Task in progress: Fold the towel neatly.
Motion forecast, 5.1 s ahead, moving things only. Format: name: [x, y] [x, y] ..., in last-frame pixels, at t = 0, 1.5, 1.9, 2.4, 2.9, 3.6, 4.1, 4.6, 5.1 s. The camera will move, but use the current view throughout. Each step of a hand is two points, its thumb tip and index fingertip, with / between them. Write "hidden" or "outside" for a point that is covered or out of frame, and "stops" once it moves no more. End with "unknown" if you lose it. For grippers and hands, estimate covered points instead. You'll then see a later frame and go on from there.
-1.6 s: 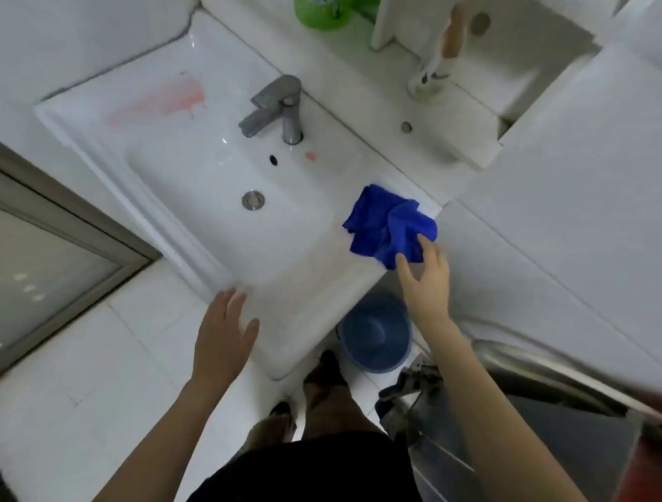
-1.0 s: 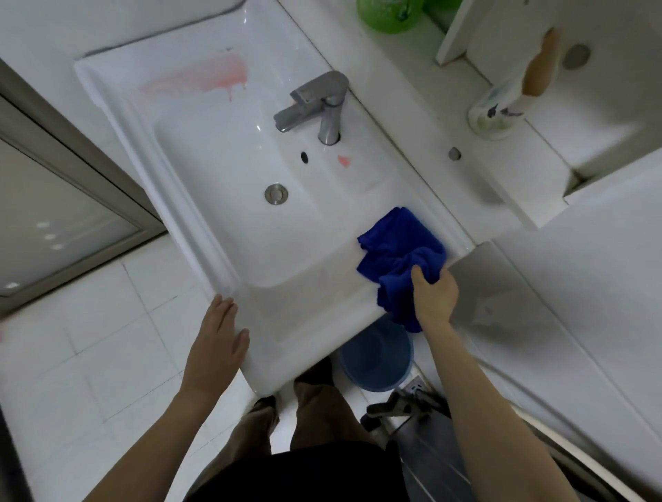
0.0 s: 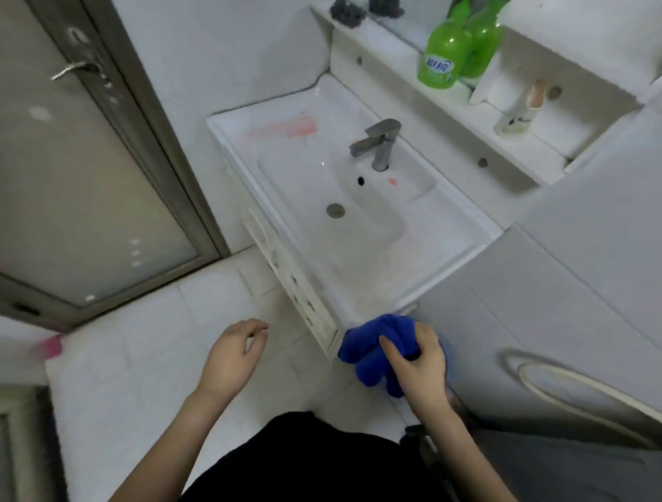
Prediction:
blue towel: [379, 349] [197, 214] [237, 150] [274, 132] [302, 173] [312, 198] [313, 197] [327, 205] [328, 204]
left hand: [263, 331]/[271, 330] [97, 236]/[105, 236] [178, 144]/[185, 154] [252, 144]/[259, 158] [269, 169]/[266, 180] [319, 197]/[332, 197] [311, 180]/[310, 177] [320, 179]/[316, 178] [314, 189]/[309, 176]
right hand: [383, 339]/[392, 331] [203, 213]/[211, 207] [247, 157]/[255, 154] [283, 145]/[288, 144] [304, 187]/[310, 190] [321, 198]/[318, 193] [331, 223]/[329, 221] [355, 222]/[363, 224] [342, 222]/[359, 224]

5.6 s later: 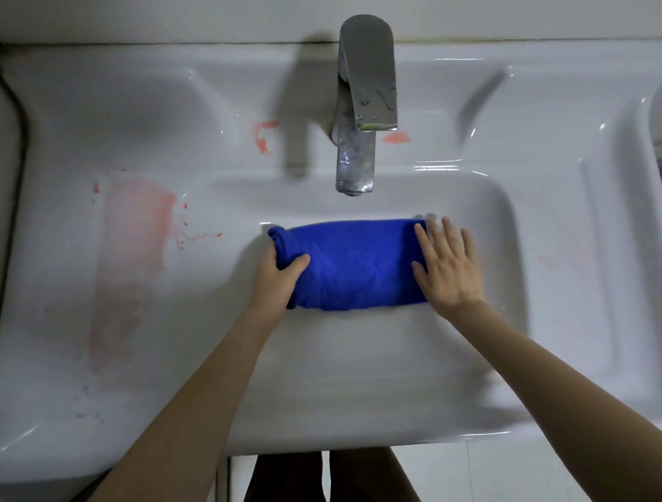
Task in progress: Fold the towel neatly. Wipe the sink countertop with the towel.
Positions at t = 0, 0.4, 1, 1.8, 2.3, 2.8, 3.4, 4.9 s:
blue towel: [354, 264] [388, 260] [386, 263] [415, 257] [414, 260] [407, 259] [354, 283] [123, 281]
left hand: [307, 254]/[299, 238] [413, 258]/[405, 235] [360, 262]/[351, 256] [424, 257]/[424, 247] [420, 272]/[405, 242] [257, 332]/[257, 324] [226, 371]/[229, 384] [50, 456]/[58, 427]
right hand: [416, 257]/[424, 225] [445, 264]/[452, 227] [432, 251]/[443, 225] [454, 258]/[454, 228] [456, 260]/[456, 228] [406, 252]/[432, 240] [338, 279]/[351, 280] [100, 293]/[120, 253]

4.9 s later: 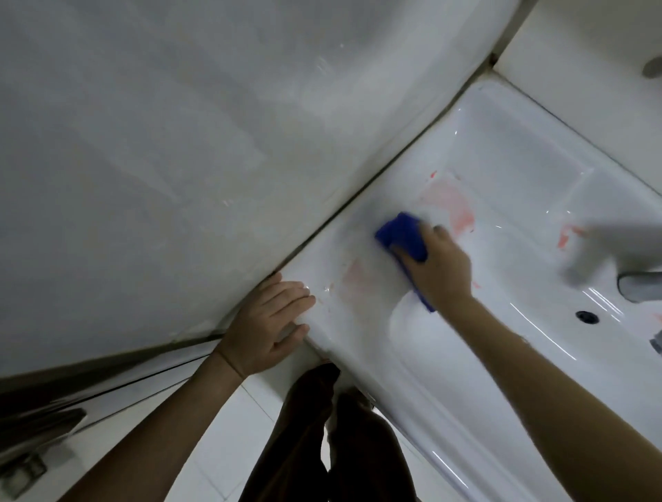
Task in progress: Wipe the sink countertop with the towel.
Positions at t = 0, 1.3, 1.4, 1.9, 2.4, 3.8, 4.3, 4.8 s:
blue towel: [407, 246] [405, 205] [369, 250] [327, 296] [351, 281] [366, 298] [402, 379] [517, 498]
left hand: [306, 314]/[310, 297] [310, 312]/[307, 306] [310, 311]/[307, 305] [310, 312]/[304, 312] [311, 310]/[311, 307] [310, 309]/[306, 306] [319, 319]/[317, 326] [318, 314]/[313, 323]
right hand: [395, 243]/[416, 227] [406, 186]/[423, 180] [363, 228]/[379, 213] [313, 294]/[324, 298] [338, 274]/[346, 260] [358, 290]/[370, 279] [389, 362]/[400, 382] [510, 482]/outside

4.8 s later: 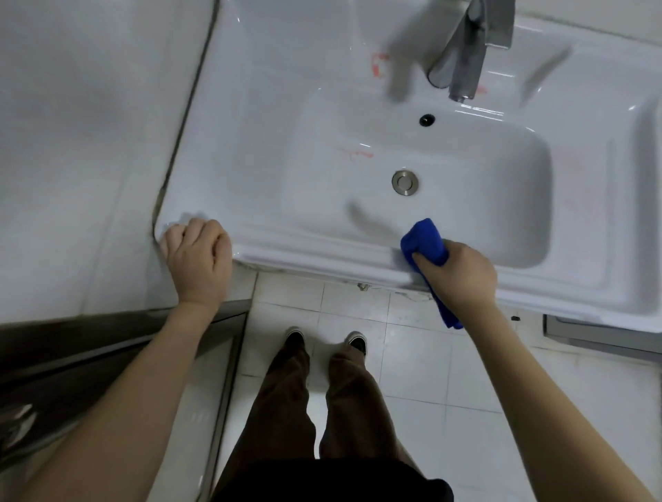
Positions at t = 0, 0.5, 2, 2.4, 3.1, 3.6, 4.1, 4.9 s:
blue towel: [430, 261] [420, 260] [467, 266] [549, 282] [575, 283] [499, 265] [550, 280] [485, 273]
left hand: [215, 234]/[218, 245] [217, 234]/[220, 245] [332, 243]/[324, 229] [440, 279]/[427, 280] [445, 277]/[432, 278] [442, 279]/[433, 279] [443, 275]/[432, 274] [443, 276]/[426, 277]
right hand: [421, 254]/[438, 271] [412, 252]/[431, 268] [464, 259]/[478, 277] [545, 275]/[557, 293] [574, 280]/[577, 286] [499, 273]/[505, 278] [552, 278]/[556, 288] [484, 270]/[490, 276]

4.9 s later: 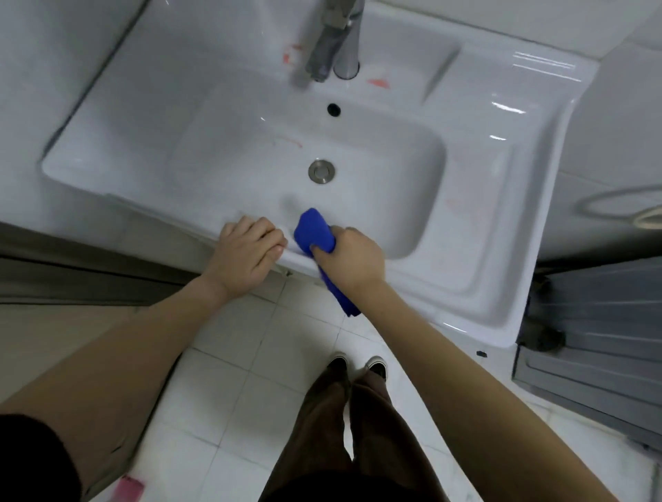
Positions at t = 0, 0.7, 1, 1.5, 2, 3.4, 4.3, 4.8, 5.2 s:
blue towel: [321, 248] [488, 304] [503, 247] [499, 247] [488, 292] [496, 210] [437, 256] [435, 245] [454, 179]
left hand: [278, 244]/[275, 247] [279, 246]/[279, 247] [278, 246]/[281, 247] [286, 241]/[281, 247] [442, 310]/[421, 305] [425, 282]/[416, 291] [426, 281]/[417, 291] [420, 283]/[413, 292] [412, 288]/[413, 296]
right hand: [320, 245]/[327, 253] [479, 302]/[492, 301] [492, 245]/[510, 248] [495, 247]/[510, 246] [481, 290]/[498, 286] [487, 204]/[498, 193] [424, 255]/[433, 239] [422, 244]/[429, 229] [440, 173]/[455, 162]

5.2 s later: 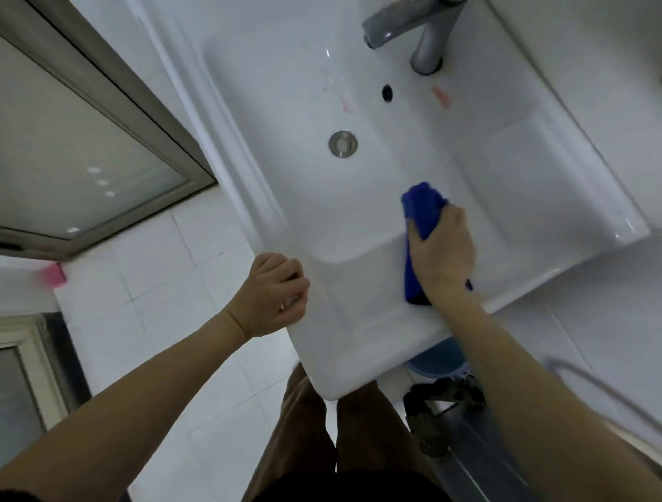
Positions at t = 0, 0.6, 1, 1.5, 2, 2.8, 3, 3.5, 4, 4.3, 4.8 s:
blue towel: [424, 233] [351, 265] [453, 209] [315, 252] [493, 202] [522, 187] [491, 156] [481, 165] [471, 214] [343, 281] [373, 267]
right hand: [414, 217]/[439, 220] [344, 257]/[360, 249] [442, 193]/[467, 196] [307, 241]/[323, 234] [481, 197]/[502, 182] [536, 184]/[534, 169] [505, 154]/[503, 140] [481, 164]/[497, 146] [467, 204]/[491, 194] [339, 272]/[348, 252] [366, 256]/[385, 247]

